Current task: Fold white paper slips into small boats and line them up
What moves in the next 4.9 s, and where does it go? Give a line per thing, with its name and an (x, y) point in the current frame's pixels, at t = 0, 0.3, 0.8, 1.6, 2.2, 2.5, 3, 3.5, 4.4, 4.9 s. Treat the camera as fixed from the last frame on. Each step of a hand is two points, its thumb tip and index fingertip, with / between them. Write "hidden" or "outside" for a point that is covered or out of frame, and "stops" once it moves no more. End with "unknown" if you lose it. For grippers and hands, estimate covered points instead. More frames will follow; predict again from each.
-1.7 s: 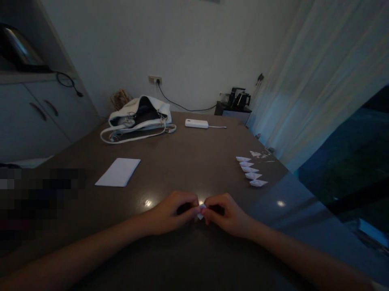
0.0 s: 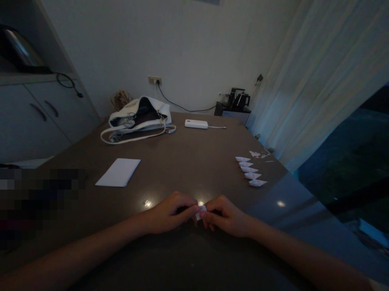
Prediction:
white folded paper boat: (201, 213) (200, 222) (203, 212) (200, 206) (199, 205) (199, 206) (198, 204) (197, 202) (198, 204) (197, 206)
left hand: (201, 210)/(197, 222) (201, 218)/(195, 229) (202, 219)/(199, 222) (200, 204)/(196, 207) (198, 205)/(197, 205) (197, 207)/(196, 207) (195, 202)/(195, 203) (192, 196)/(192, 197) (193, 208)/(192, 205) (194, 211)/(196, 204)
right hand: (199, 217)/(205, 230) (200, 216)/(209, 234) (202, 204)/(208, 224) (199, 209)/(199, 209) (204, 206)/(202, 205) (202, 208)/(201, 207) (205, 202)/(204, 203) (207, 201)/(205, 202) (208, 208)/(204, 206) (203, 211)/(201, 208)

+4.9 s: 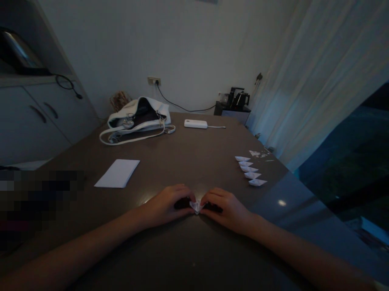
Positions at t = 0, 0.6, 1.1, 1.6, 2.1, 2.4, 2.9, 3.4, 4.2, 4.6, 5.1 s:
left hand: (193, 212)/(195, 204) (192, 208)/(192, 211) (191, 208)/(192, 210) (193, 210)/(189, 209) (194, 215)/(193, 209) (194, 216)/(194, 212) (198, 218)/(196, 207) (197, 216)/(196, 212) (196, 209)/(194, 212) (197, 215)/(198, 207) (196, 214)/(196, 209)

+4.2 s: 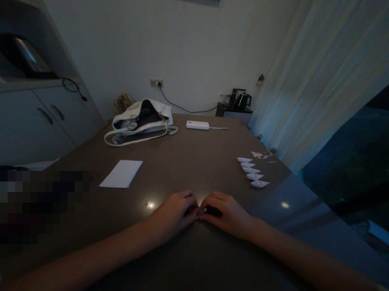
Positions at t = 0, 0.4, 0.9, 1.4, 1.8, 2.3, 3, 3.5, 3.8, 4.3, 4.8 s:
white folded paper boat: (201, 213) (198, 209) (197, 208) (200, 204) (202, 202) (204, 199) (205, 200) (200, 207) (199, 209) (204, 197) (204, 199)
left hand: (198, 210)/(196, 213) (200, 215)/(200, 207) (198, 214)/(198, 209) (202, 208)/(201, 206) (204, 206)/(202, 204) (202, 198)/(198, 207) (201, 200)/(199, 212) (205, 209)/(198, 218) (206, 211)/(201, 217) (198, 196)/(196, 209) (201, 199)/(202, 206)
right hand: (201, 218)/(202, 213) (201, 215)/(203, 213) (205, 211)/(205, 211) (202, 209)/(203, 208) (203, 206)/(207, 212) (207, 196)/(208, 208) (209, 196)/(209, 210) (203, 204)/(203, 209) (203, 207)/(203, 211) (209, 194)/(211, 205) (206, 199)/(203, 198)

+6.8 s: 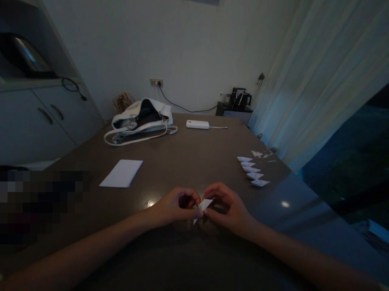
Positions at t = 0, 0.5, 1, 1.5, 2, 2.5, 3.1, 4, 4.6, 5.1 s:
white folded paper boat: (203, 208) (202, 204) (203, 202) (203, 199) (204, 200) (207, 200) (206, 203) (203, 204) (199, 213) (200, 213)
left hand: (204, 216)/(198, 210) (206, 205)/(199, 208) (205, 202)/(200, 207) (202, 198)/(200, 205) (202, 200)/(204, 204) (202, 202)/(206, 202) (203, 204)/(207, 206) (203, 197)/(202, 205) (205, 201)/(204, 213) (205, 199)/(201, 213)
right hand: (205, 212)/(206, 195) (206, 205)/(211, 199) (208, 208)/(206, 206) (211, 202)/(206, 198) (210, 202)/(207, 199) (211, 201)/(207, 201) (210, 203)/(208, 204) (210, 204)/(207, 205) (208, 205)/(204, 196) (206, 203)/(202, 203)

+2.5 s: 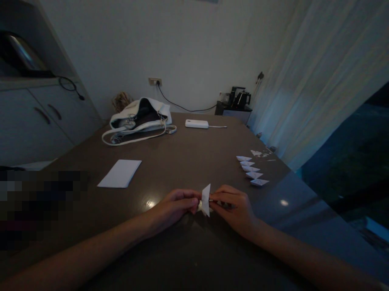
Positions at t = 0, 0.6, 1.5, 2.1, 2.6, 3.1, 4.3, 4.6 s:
white folded paper boat: (205, 200) (205, 202) (202, 204) (198, 213) (198, 213) (198, 215) (205, 190) (204, 192)
left hand: (201, 202)/(205, 202) (202, 204)/(206, 205) (202, 197)/(201, 205) (204, 201)/(203, 212) (204, 199)/(200, 213) (207, 203)/(201, 218) (196, 196)/(194, 193) (194, 195)/(194, 194)
right hand: (210, 201)/(206, 200) (209, 203)/(206, 204) (208, 204)/(206, 205) (207, 205)/(203, 196) (204, 203)/(201, 203) (207, 201)/(203, 202) (214, 184)/(216, 190) (211, 187)/(214, 192)

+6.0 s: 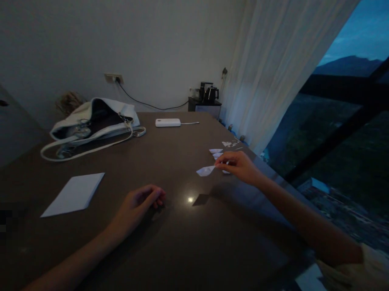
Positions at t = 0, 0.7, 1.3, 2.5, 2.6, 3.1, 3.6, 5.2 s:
white folded paper boat: (205, 171) (234, 175) stops
flat white paper slip: (75, 193) (75, 193) (75, 193) (75, 193) (75, 193) (75, 194) (75, 193) (72, 177)
left hand: (162, 189)/(165, 196) (165, 191)/(165, 198) (164, 191)/(165, 198) (106, 184)/(96, 179) (92, 201)/(93, 180) (62, 218)/(89, 183) (79, 211)/(89, 185) (68, 176)/(75, 176)
right hand: (215, 166)/(215, 167) (243, 173)/(242, 174) (247, 170)/(244, 169) (159, 209)/(154, 212) stops

